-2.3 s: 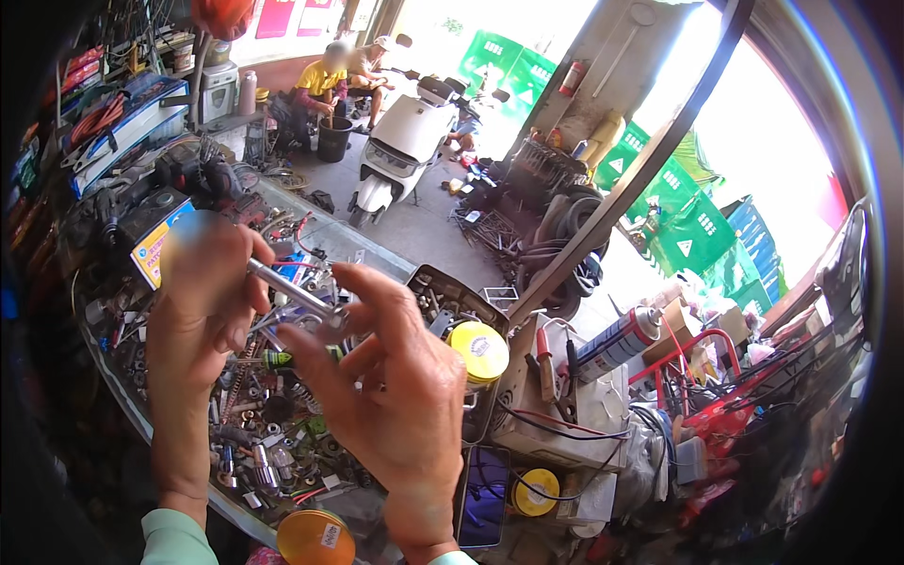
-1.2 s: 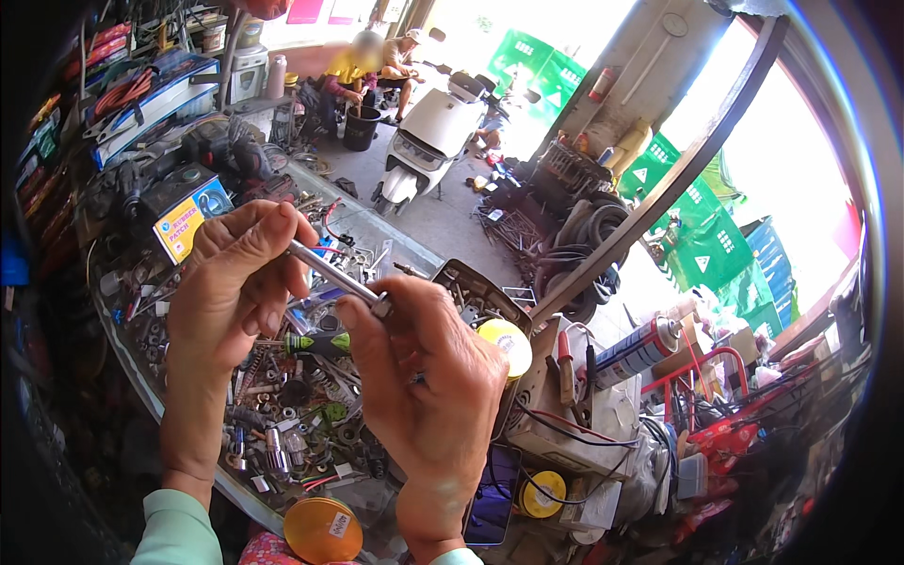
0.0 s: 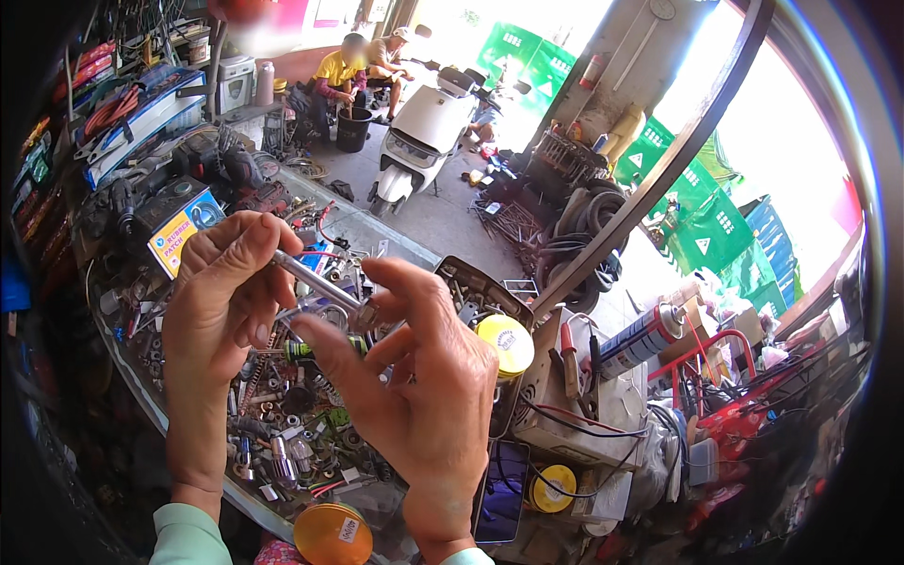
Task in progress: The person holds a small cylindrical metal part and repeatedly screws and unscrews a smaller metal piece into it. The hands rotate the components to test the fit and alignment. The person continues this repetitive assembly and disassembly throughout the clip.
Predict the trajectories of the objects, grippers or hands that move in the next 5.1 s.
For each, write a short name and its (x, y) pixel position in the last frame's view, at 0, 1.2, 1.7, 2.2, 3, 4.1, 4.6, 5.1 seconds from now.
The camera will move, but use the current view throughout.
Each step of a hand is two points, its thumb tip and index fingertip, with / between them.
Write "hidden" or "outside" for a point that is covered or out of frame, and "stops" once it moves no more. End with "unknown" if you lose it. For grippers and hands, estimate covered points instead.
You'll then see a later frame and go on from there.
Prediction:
long silver bolt: (318, 282) (300, 274) (309, 271) (330, 280) (339, 287) (306, 325) (325, 311) (316, 319)
small silver nut: hidden (269, 254) (271, 255) (282, 262) (292, 272) (287, 309) (306, 298) (295, 308)
left hand: (255, 210)/(285, 243) (246, 204)/(277, 239) (253, 212)/(288, 236) (251, 210)/(294, 234) (281, 235)/(304, 215) (288, 254)/(289, 294) (296, 269)/(304, 265) (294, 275)/(308, 272)
right hand: (334, 308)/(371, 298) (328, 304)/(367, 332) (340, 292)/(370, 321) (364, 291)/(388, 309) (369, 287)/(393, 303) (316, 340)/(339, 350) (330, 332)/(344, 329) (331, 340)/(350, 346)

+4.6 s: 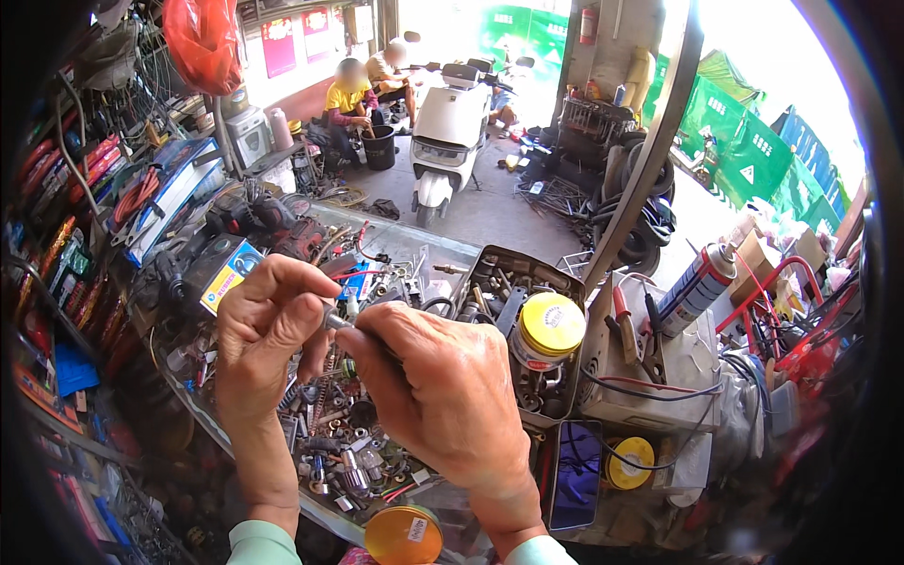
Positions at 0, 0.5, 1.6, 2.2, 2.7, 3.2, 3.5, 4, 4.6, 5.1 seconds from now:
left hand: (310, 295)/(323, 289) (309, 301)/(326, 295) (312, 306)/(328, 292) (319, 318)/(336, 293) (297, 300)/(326, 322) (310, 311)/(319, 286) (303, 298)/(320, 297) (304, 311)/(316, 286) (324, 336)/(333, 294) (312, 317)/(331, 332)
right hand: (353, 343)/(367, 339) (354, 351)/(372, 353) (348, 345)/(361, 341) (352, 341)/(366, 337) (353, 349)/(370, 349) (357, 342)/(371, 341) (347, 347)/(368, 347) (353, 342)/(370, 344) (368, 349)/(375, 346) (357, 356)/(377, 354)

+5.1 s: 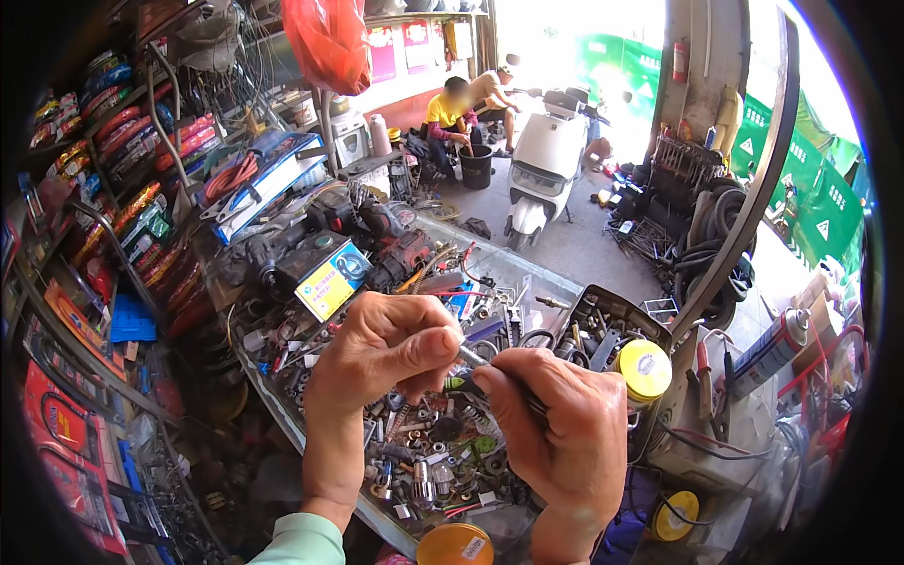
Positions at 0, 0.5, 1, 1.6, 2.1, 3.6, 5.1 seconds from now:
long silver bolt: (484, 364) (494, 364) (490, 363) (490, 361) (476, 368) (482, 363) (509, 380)
left hand: (450, 336)/(456, 351) (460, 369)/(468, 334) (461, 344)/(472, 325) (445, 345)/(460, 313) (446, 318)/(448, 348) (449, 328)/(459, 339) (444, 364)/(452, 344)

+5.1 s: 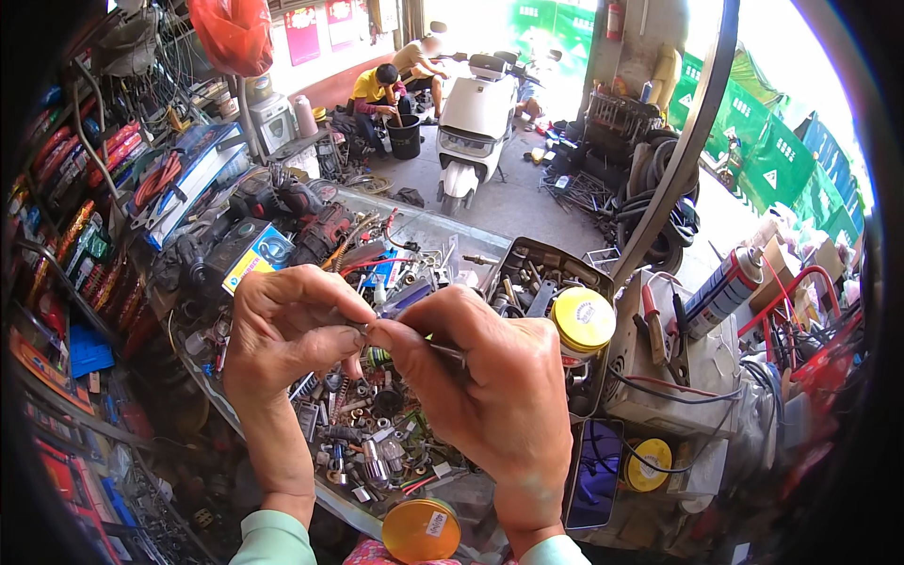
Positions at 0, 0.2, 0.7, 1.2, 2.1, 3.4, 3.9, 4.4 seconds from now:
long silver bolt: (421, 343) (405, 343) (383, 345) (355, 330) (369, 322) (374, 323) (368, 316) (368, 311)
small silver nut: (359, 331) (355, 331) hidden hidden hidden hidden hidden (322, 300)
left hand: (352, 335)/(358, 312) (343, 331)/(354, 310) (338, 346)/(350, 325) (307, 317)/(323, 304) (303, 297)/(321, 288) (306, 289)/(324, 280) (301, 281)/(324, 266) (297, 278)/(316, 275)
right hand: (394, 344)/(427, 337) (382, 352)/(413, 336) (389, 356)/(420, 361) (383, 347)/(404, 341) (366, 325)/(394, 326) (363, 323)/(398, 334) (364, 324)/(394, 327) (367, 323)/(380, 309)

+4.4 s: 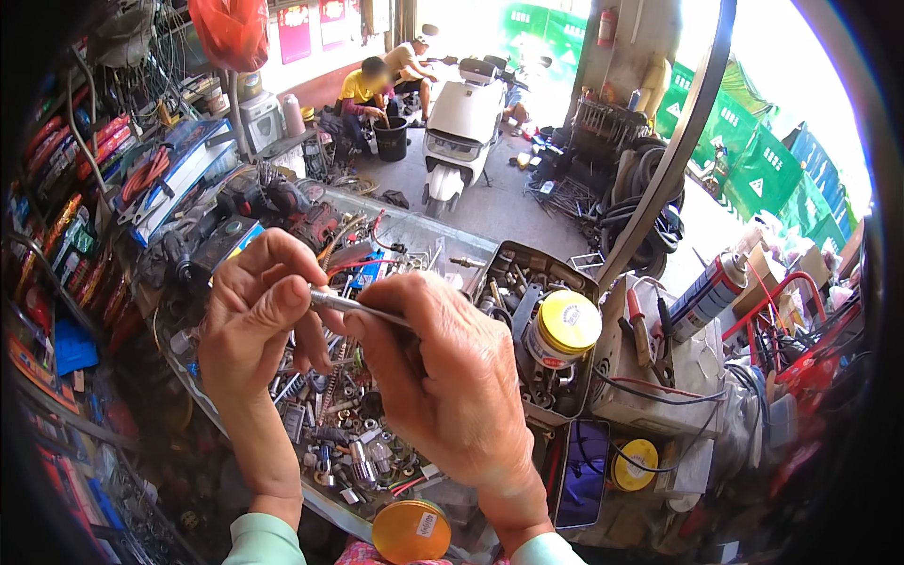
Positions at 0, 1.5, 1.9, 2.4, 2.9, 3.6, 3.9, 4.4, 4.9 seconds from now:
long silver bolt: (362, 309) (349, 318) (434, 349) (378, 341) (431, 323) (395, 356) (381, 344) (389, 337) (395, 344)
small silver nut: (315, 298) (303, 297) (363, 319) (328, 321) (391, 306) (342, 341) (327, 324) (333, 318) (334, 328)
left hand: (291, 275)/(309, 273) (267, 235)/(322, 247) outside unknown
right hand: (361, 321)/(374, 307) (373, 341)/(402, 345) (453, 368)/(474, 369) (403, 355)/(425, 360) (446, 339)/(479, 354) (404, 376)/(441, 377) (393, 361)/(419, 361) (397, 357)/(425, 350) (397, 359)/(425, 354)

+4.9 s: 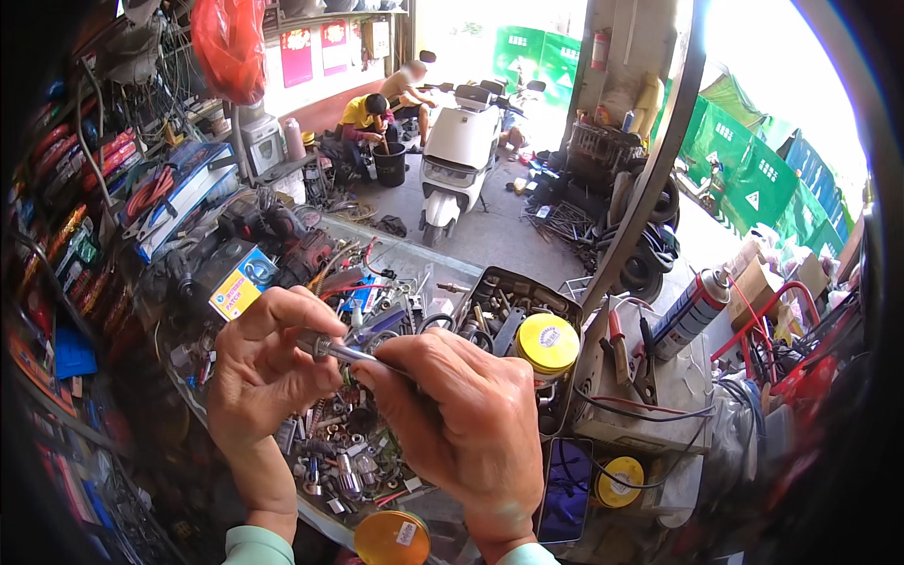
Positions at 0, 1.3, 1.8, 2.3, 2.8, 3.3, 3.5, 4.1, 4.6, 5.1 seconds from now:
long silver bolt: (366, 359) (363, 357) (546, 249) (369, 330) (371, 342) (370, 354) (365, 347) (365, 345) (371, 345) (374, 349)
small silver nut: (314, 343) (323, 344) (523, 221) (330, 317) (327, 329) (328, 338) (317, 331) (323, 330) (333, 330) (342, 339)
left hand: (324, 361)/(333, 324) (312, 320)/(331, 337) (99, 281)/(112, 245) (306, 298)/(325, 343) (324, 330)/(331, 308) (326, 349)/(328, 325) (298, 343)/(331, 300) (297, 304)/(331, 313) (307, 306)/(333, 310) (329, 324)/(342, 315)
right hand: (368, 372)/(392, 368) (369, 368)/(389, 372) (564, 266)/(554, 281) (373, 341)/(389, 339) (385, 353)/(400, 353) (382, 363)/(397, 362) (379, 359)/(392, 354) stops

